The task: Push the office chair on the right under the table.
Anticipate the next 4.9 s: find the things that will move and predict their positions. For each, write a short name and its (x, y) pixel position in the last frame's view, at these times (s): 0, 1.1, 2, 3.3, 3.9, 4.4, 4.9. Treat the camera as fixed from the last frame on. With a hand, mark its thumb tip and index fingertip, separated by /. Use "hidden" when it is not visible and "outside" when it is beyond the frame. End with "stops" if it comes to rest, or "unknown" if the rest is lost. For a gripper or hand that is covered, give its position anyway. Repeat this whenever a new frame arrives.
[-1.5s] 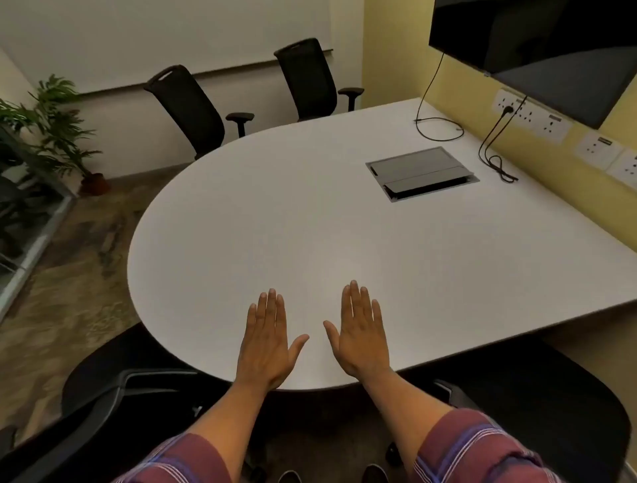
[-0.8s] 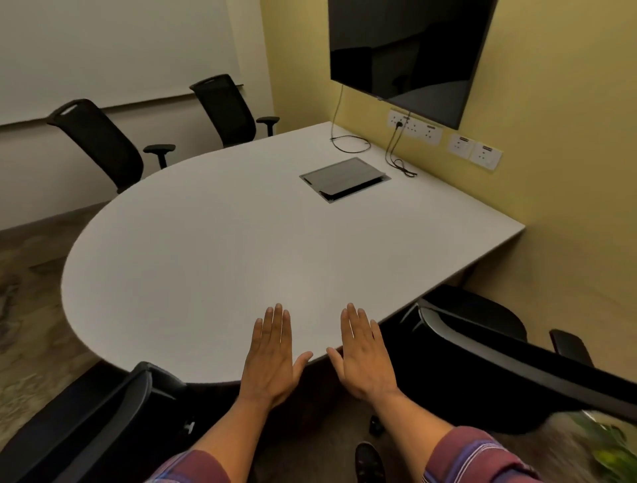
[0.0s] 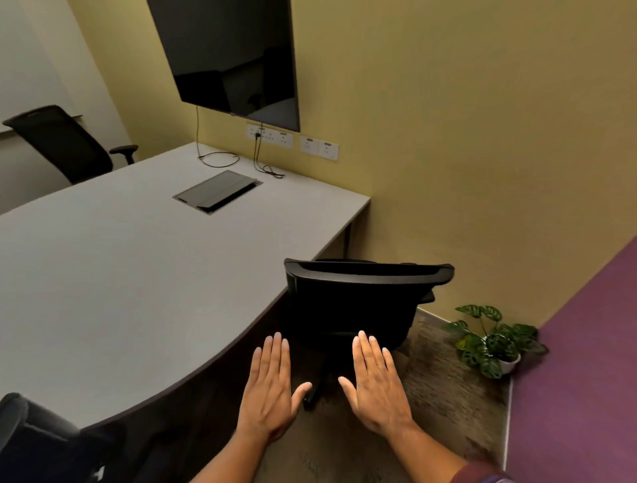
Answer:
black mesh office chair: (353, 309) (353, 309) (356, 304) (358, 267) (361, 245) (365, 237) (363, 230)
left hand: (309, 383)/(282, 348) (365, 278)/(338, 249) (356, 253)/(328, 267) (375, 220)/(354, 242) (379, 202)/(360, 225) (375, 198)/(358, 220) (366, 194)/(349, 215)
right hand: (345, 375)/(362, 337) (409, 277)/(425, 250) (409, 253)/(408, 249) (394, 204)/(394, 209) (387, 188)/(388, 194) (383, 182)/(387, 187) (375, 179)/(375, 187)

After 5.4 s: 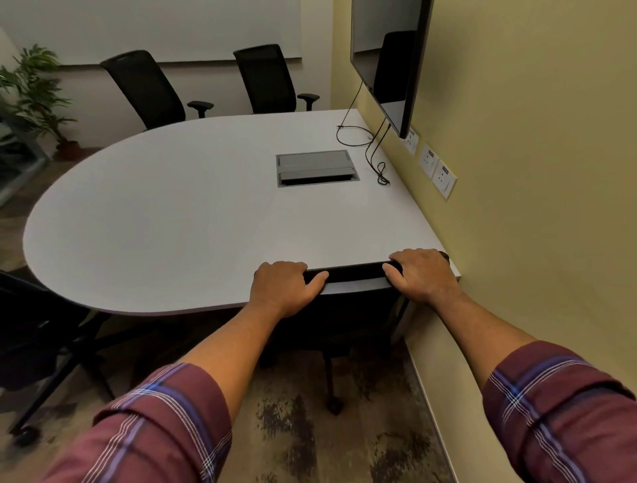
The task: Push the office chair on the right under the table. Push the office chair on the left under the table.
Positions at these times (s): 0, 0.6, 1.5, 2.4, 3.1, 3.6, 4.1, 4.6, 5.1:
black mesh office chair: (35, 329) (35, 329) (35, 329) (35, 329) outside outside outside outside outside
left hand: (325, 273)/(298, 287) (255, 287)/(226, 249) outside outside outside outside outside outside outside
right hand: (385, 263)/(396, 265) (298, 273)/(317, 237) outside outside outside outside outside outside outside

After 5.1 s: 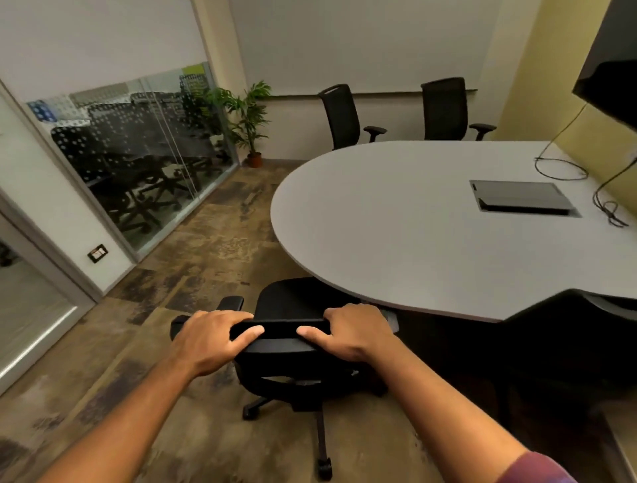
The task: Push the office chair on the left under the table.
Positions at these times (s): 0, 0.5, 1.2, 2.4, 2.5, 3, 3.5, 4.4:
black mesh office chair: (294, 361) (330, 375) (363, 343) (351, 309) (349, 309) (326, 313) (326, 309) (315, 325)
left hand: (258, 324)/(252, 314) (294, 331)/(286, 317) (344, 292)/(333, 286) (327, 248)/(325, 249) (322, 247)/(322, 250) (289, 251)/(291, 255) (293, 247)/(292, 254) (278, 259)/(274, 266)
right hand: (299, 328)/(337, 334) (349, 340)/(384, 358) (392, 302)/(419, 320) (368, 262)/(390, 279) (362, 262)/(383, 280) (321, 272)/(345, 294) (331, 266)/(353, 282) (316, 279)/(342, 296)

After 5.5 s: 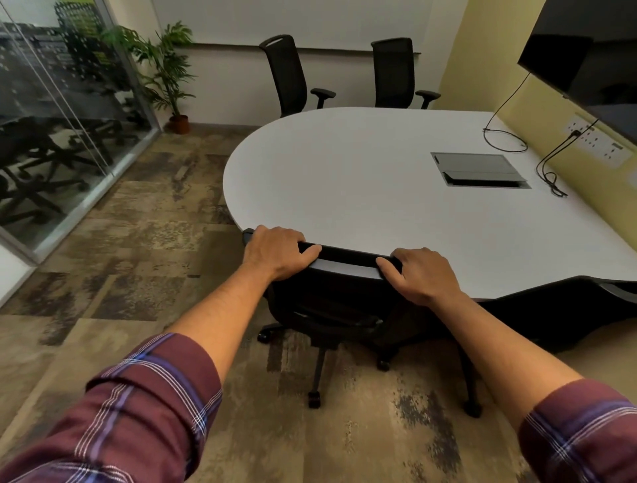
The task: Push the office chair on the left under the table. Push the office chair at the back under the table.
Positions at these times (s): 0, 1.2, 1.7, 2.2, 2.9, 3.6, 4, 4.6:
left hand: (320, 244)/(300, 252) (301, 222)/(282, 190) (261, 170)/(236, 138) (213, 157)/(190, 134) (138, 125)/(123, 107) (162, 91)/(153, 81) (182, 75)/(175, 65) (206, 55)/(205, 48)
right hand: (380, 257)/(401, 271) (329, 222)/(350, 189) (286, 167)/(304, 143) (239, 153)/(255, 134) (163, 124)/(179, 108) (182, 92)/(196, 82) (200, 75)/(213, 67) (226, 51)/(242, 49)

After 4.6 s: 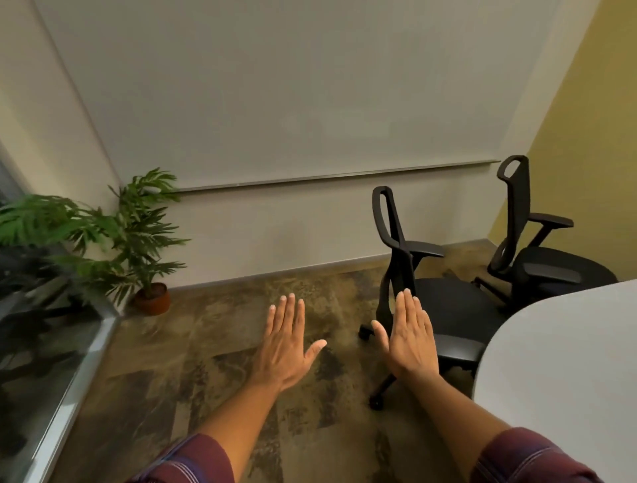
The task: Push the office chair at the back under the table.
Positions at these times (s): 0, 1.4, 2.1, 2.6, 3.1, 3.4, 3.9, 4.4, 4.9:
black mesh office chair: (423, 294) (423, 294) (390, 272) (392, 283) (410, 285) (427, 288) (450, 289) (469, 287) (478, 276)
left hand: (323, 333)/(297, 296) (387, 201)/(399, 193) (384, 204)/(391, 212) (388, 208)/(395, 217) (412, 209)/(419, 222) (437, 213)/(443, 226) (471, 219)/(480, 230) (500, 217)/(510, 232) (516, 216)/(526, 231)
right hand: (377, 314)/(403, 289) (377, 208)/(410, 220) (373, 213)/(382, 240) (380, 224)/(382, 248) (403, 227)/(405, 251) (427, 238)/(427, 255) (455, 236)/(450, 256) (478, 233)/(475, 258) (486, 221)/(480, 243)

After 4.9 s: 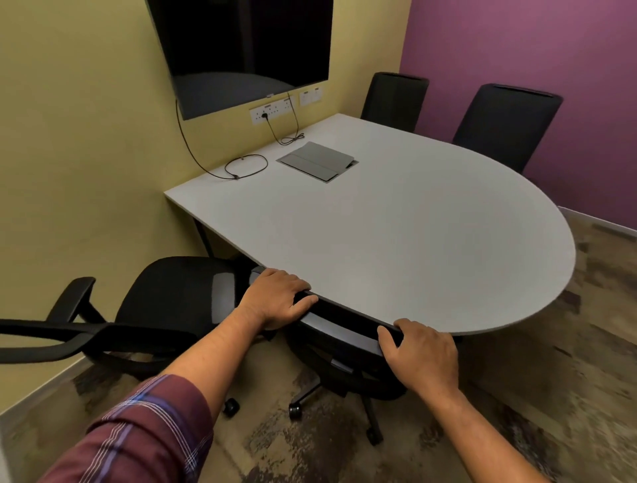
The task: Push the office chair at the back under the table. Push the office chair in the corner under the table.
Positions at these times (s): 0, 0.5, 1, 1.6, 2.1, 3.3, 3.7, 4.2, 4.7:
black mesh office chair: (346, 354) (342, 352) (343, 356) (274, 319) stops
black mesh office chair: (144, 324) (144, 324) (144, 324) (144, 324) (144, 324) (145, 336) (158, 332) (184, 315) (195, 299)
left hand: (315, 294)/(306, 290) (313, 291)/(302, 293) (317, 301)/(309, 287) (201, 270)/(191, 239) (97, 264)/(84, 241) outside (3, 322)/(16, 313) (42, 289)/(54, 285) (68, 256)/(82, 253)
right hand: (381, 325)/(395, 336) (379, 325)/(391, 333) (372, 324)/(405, 303) (238, 277)/(275, 242) (131, 264)/(167, 234) outside/(74, 332) (4, 356)/(78, 338) (37, 325)/(97, 315) (63, 288)/(119, 284)

